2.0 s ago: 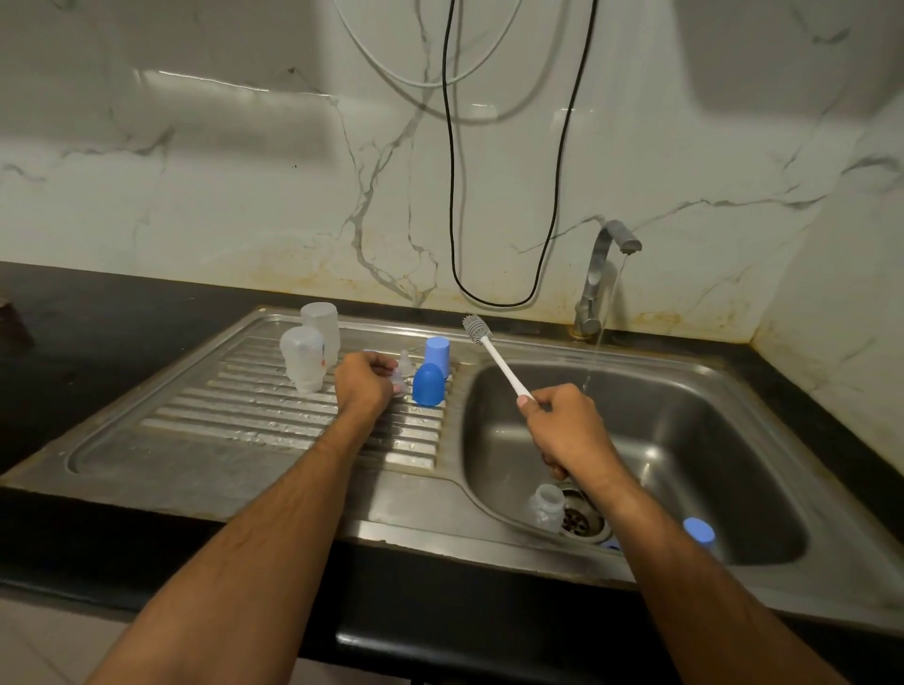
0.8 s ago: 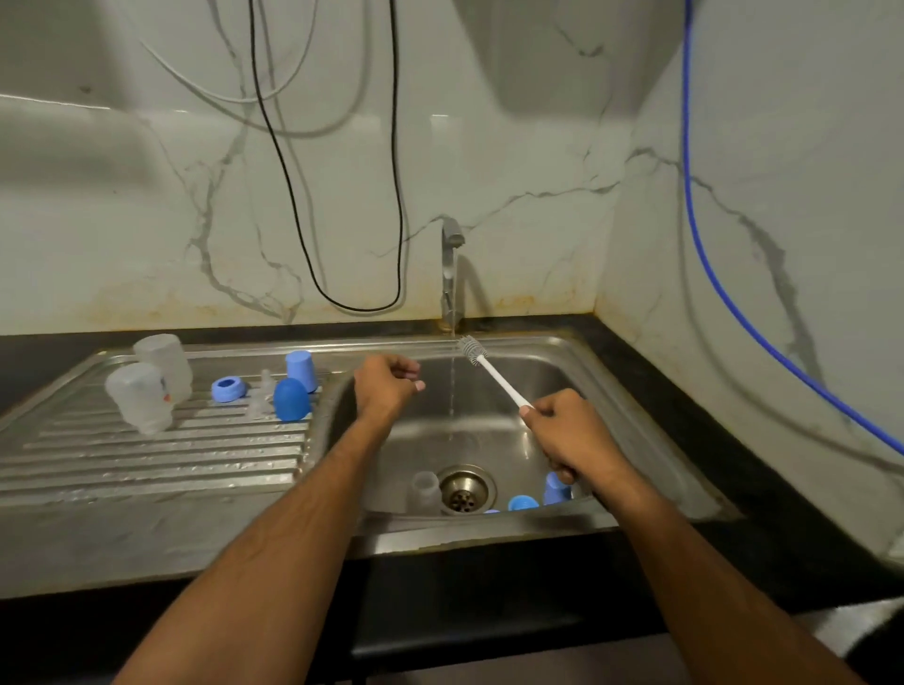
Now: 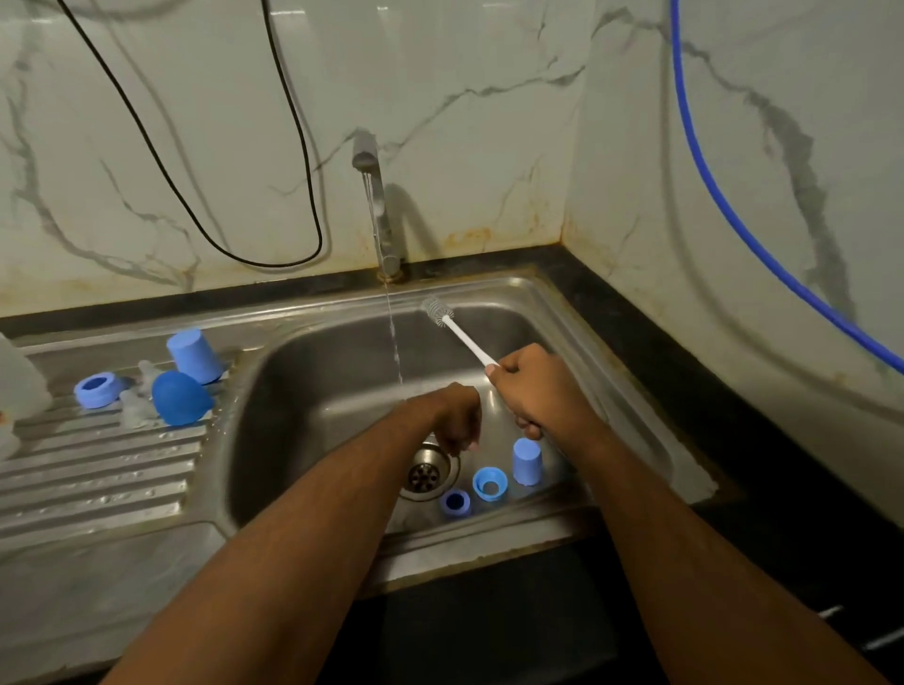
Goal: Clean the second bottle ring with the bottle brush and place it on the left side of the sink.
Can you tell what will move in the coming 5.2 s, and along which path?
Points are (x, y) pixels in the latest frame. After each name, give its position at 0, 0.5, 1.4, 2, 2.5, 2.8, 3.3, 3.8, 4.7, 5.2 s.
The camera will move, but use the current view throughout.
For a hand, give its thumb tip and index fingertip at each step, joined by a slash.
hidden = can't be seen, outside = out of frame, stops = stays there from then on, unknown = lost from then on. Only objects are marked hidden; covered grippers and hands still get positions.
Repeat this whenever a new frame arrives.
white bottle brush with grey bristles: (473, 346) (476, 346) (457, 352) (432, 348) (421, 352) (417, 350) (424, 352) (425, 352) (430, 364) (430, 365)
light blue bottle ring: (490, 483) (489, 481) (406, 381) (359, 353) (351, 338) (350, 340) (358, 332) (359, 327) (365, 330) (365, 332)
left hand: (468, 450)/(470, 445) (497, 478)/(485, 469) (404, 386)/(411, 371) (362, 332)/(356, 346) (345, 337)/(357, 331) (342, 337)/(351, 331) (353, 331)/(359, 328) (351, 327)/(360, 323) stops
right hand: (493, 364)/(503, 394) (491, 360)/(498, 371) (481, 373)/(491, 401) (460, 368)/(458, 387) (449, 363)/(455, 363) (453, 354)/(456, 354) (461, 361)/(468, 366) (465, 359)/(469, 365) (466, 365)/(477, 372) (467, 366)/(476, 374)

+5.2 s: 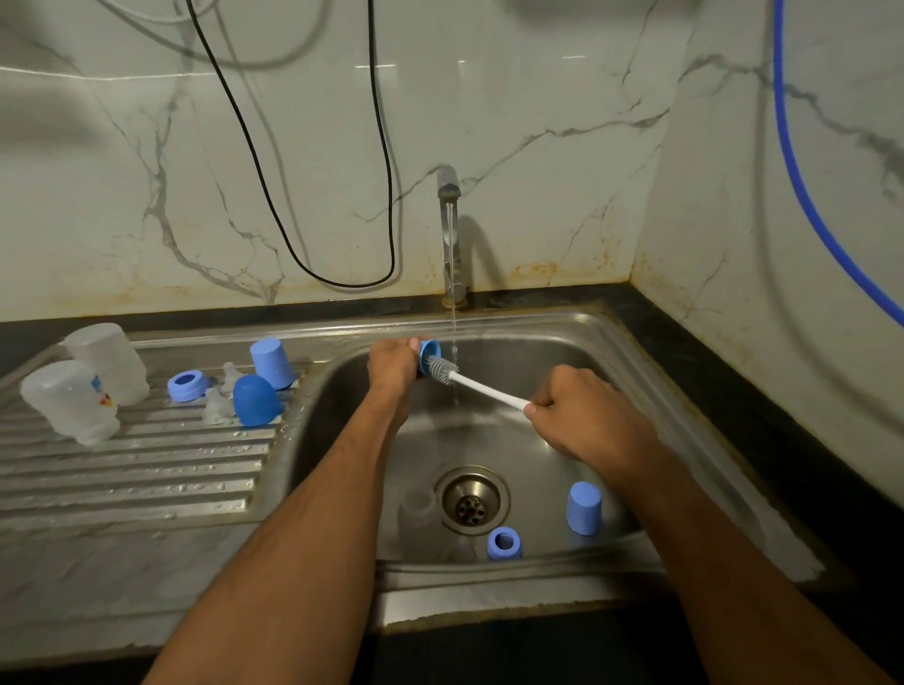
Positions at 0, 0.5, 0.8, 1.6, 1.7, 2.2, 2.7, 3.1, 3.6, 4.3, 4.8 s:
white bottle brush with grey bristles: (493, 393) (487, 392) (501, 377) (486, 369) (484, 372) (480, 372) (477, 371) (480, 361) (479, 373) stops
left hand: (413, 343)/(423, 343) (407, 343)/(421, 342) (416, 343)/(427, 343) (419, 354)/(422, 344) (423, 359)/(422, 346) (425, 349)/(421, 334) (419, 354)/(424, 347) (434, 363)/(440, 348) (414, 362)/(421, 351) (424, 359)/(430, 350) (423, 364)/(429, 350)
right hand: (531, 398)/(539, 407) (527, 398)/(536, 410) (541, 386)/(545, 397) (527, 384)/(528, 402) (523, 389)/(526, 407) (513, 389)/(516, 399) (511, 389)/(514, 407) (506, 383)/(508, 391) (510, 391)/(517, 410) (505, 389)/(513, 415) (502, 391)/(510, 411)

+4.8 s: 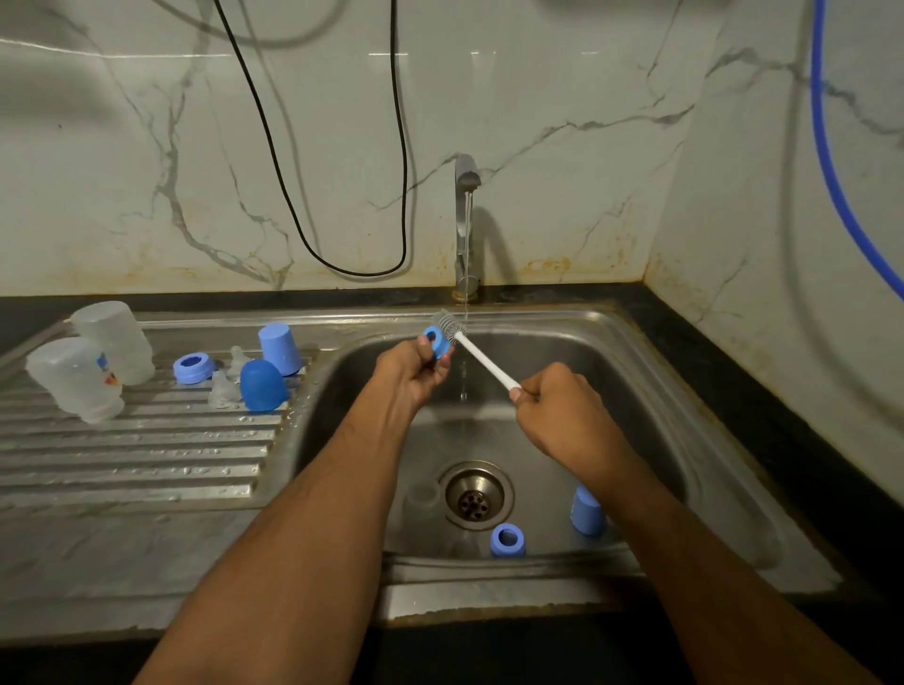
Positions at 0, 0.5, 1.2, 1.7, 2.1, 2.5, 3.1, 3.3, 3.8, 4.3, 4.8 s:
white bottle brush with grey bristles: (489, 364) (485, 373) (491, 373) (497, 367) (503, 361) (491, 364) (479, 370) (492, 372) (491, 369) (485, 371) (536, 369)
light blue bottle ring: (435, 340) (428, 352) (430, 349) (440, 347) (448, 335) (438, 347) (444, 356) (432, 353) (446, 352) stops
left hand: (432, 356)/(439, 342) (421, 352)/(424, 340) (432, 351)/(439, 338) (438, 351)/(444, 342) (437, 320)/(452, 337) (420, 320)/(443, 345) (437, 351)/(446, 353) (425, 346)/(435, 350) (436, 346)/(447, 351) (446, 350)/(452, 352) (437, 335)/(446, 347)
right hand: (514, 386)/(521, 407) (514, 392)/(519, 412) (518, 394)/(528, 413) (525, 387)/(532, 408) (530, 381)/(538, 407) (517, 384)/(521, 404) (505, 394)/(507, 406) (519, 394)/(523, 411) (517, 388)/(524, 406) (512, 391)/(512, 401) (561, 387)/(565, 404)

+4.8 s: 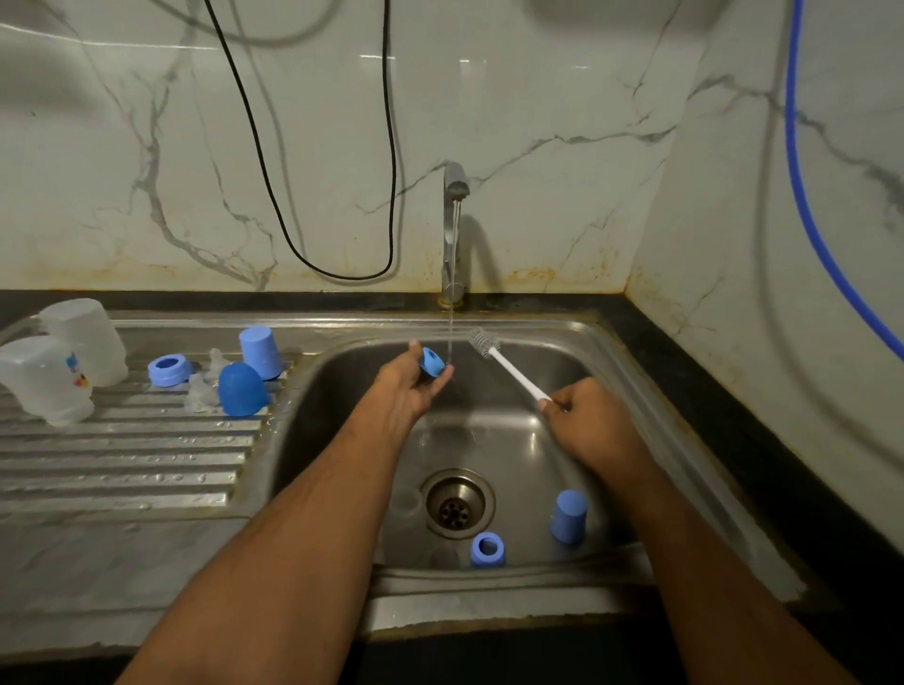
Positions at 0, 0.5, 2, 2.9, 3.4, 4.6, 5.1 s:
white bottle brush with grey bristles: (520, 377) (520, 376) (514, 384) (515, 385) (515, 385) (487, 395) (381, 363)
light blue bottle ring: (431, 363) (445, 361) (445, 357) (449, 373) (447, 358) (434, 343) (260, 319)
left hand: (422, 341)/(431, 353) (444, 337)/(457, 360) (442, 368)/(449, 368) (436, 382)/(444, 374) (437, 372)/(435, 365) (447, 348)/(427, 339) (276, 323)/(253, 306)
right hand: (544, 396)/(547, 413) (545, 392)/(554, 412) (537, 401)/(544, 413) (538, 401)/(545, 412) (540, 401)/(548, 411) (511, 414)/(523, 420) (404, 389)/(410, 397)

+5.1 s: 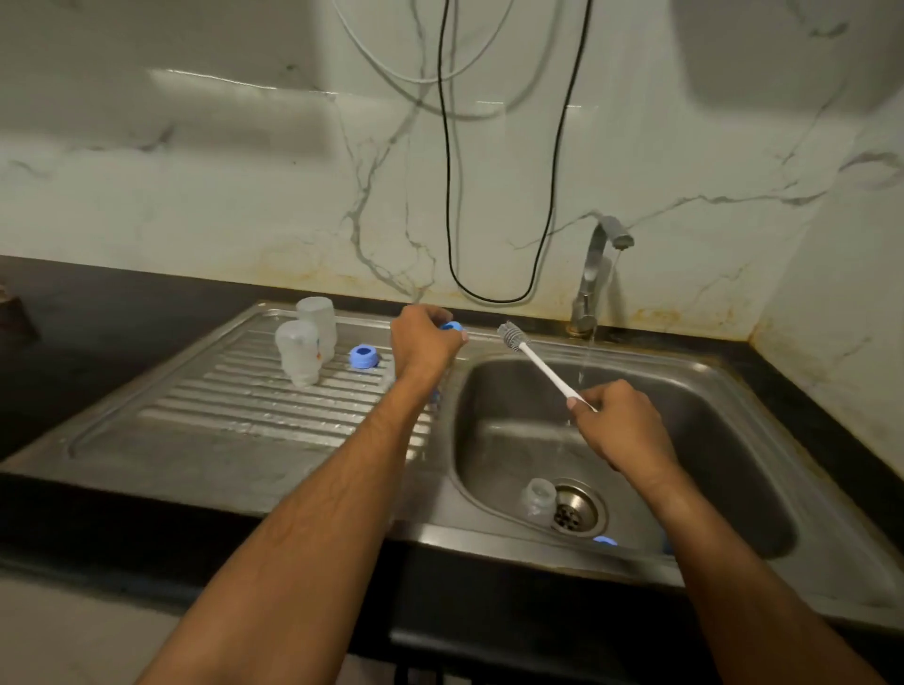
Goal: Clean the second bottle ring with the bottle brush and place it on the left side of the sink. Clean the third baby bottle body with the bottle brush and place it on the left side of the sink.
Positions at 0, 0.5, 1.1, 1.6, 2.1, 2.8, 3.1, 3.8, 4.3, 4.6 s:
white bottle brush with grey bristles: (549, 373) (525, 370) (526, 376) (550, 371) (640, 404) (643, 417) (637, 410) (650, 386) (643, 389) (643, 391)
light blue bottle ring: (451, 328) (363, 371) hidden hidden (355, 378) stops
small clear baby bottle body: (538, 501) (538, 501) (538, 501) (538, 501) (538, 501) (538, 501) (538, 505) (579, 387) (556, 390) (544, 394)
left hand: (465, 332)/(447, 317) (356, 371)/(351, 356) (365, 371)/(355, 352) (378, 348)/(370, 321) (521, 387)/(516, 364) (553, 516)/(562, 488) (546, 506)/(560, 492) (582, 374)/(561, 368) (561, 359)/(555, 368) (550, 348)/(553, 386)
right hand: (569, 396)/(569, 404) (547, 395)/(549, 398) (549, 399)/(552, 400) (572, 396)/(574, 397) (665, 430)/(669, 451) (663, 443)/(673, 464) (661, 433)/(666, 446) (674, 406)/(679, 421) (671, 414)/(672, 418) (672, 417)/(670, 423)

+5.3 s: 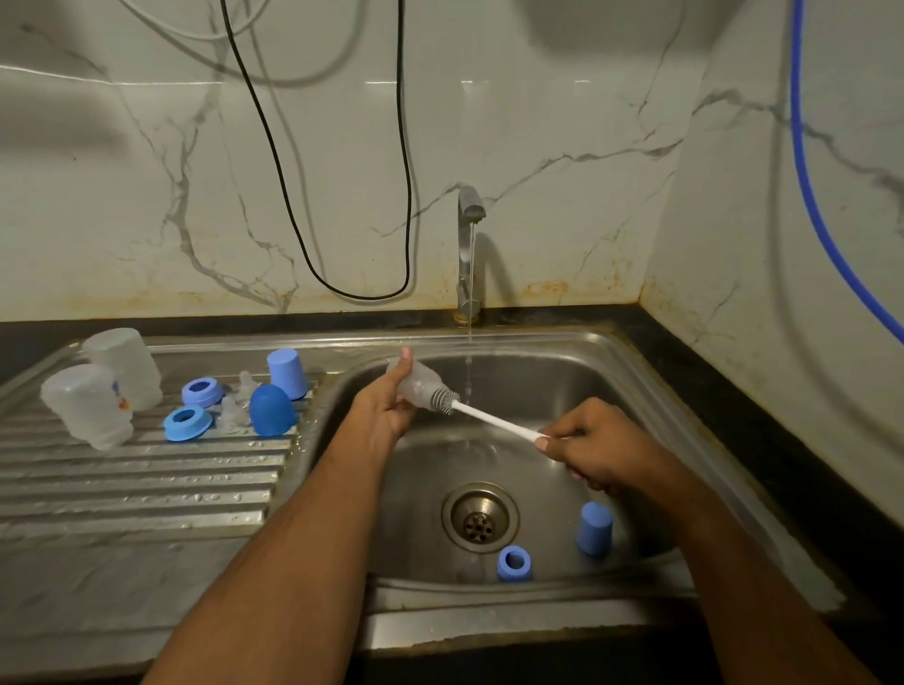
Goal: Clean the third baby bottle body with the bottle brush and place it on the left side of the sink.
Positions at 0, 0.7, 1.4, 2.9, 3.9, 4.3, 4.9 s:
white bottle brush with grey bristles: (499, 421) (487, 397) (468, 400) (485, 399) (474, 403) (477, 402) (473, 389)
small clear baby bottle body: (421, 386) (429, 365) (418, 358) (431, 365) (413, 360) (416, 359) (402, 355)
left hand: (414, 352)/(412, 370) (441, 346)/(429, 348) (429, 339)/(415, 340) (442, 344)/(419, 348) (420, 338)/(408, 340) (425, 341)/(411, 340) (412, 334)/(400, 337)
right hand: (539, 435)/(536, 441) (510, 421)/(518, 432) (499, 421)/(500, 441) (517, 418)/(520, 442) (517, 424)/(516, 446) (515, 421)/(516, 443) (520, 412)/(522, 436)

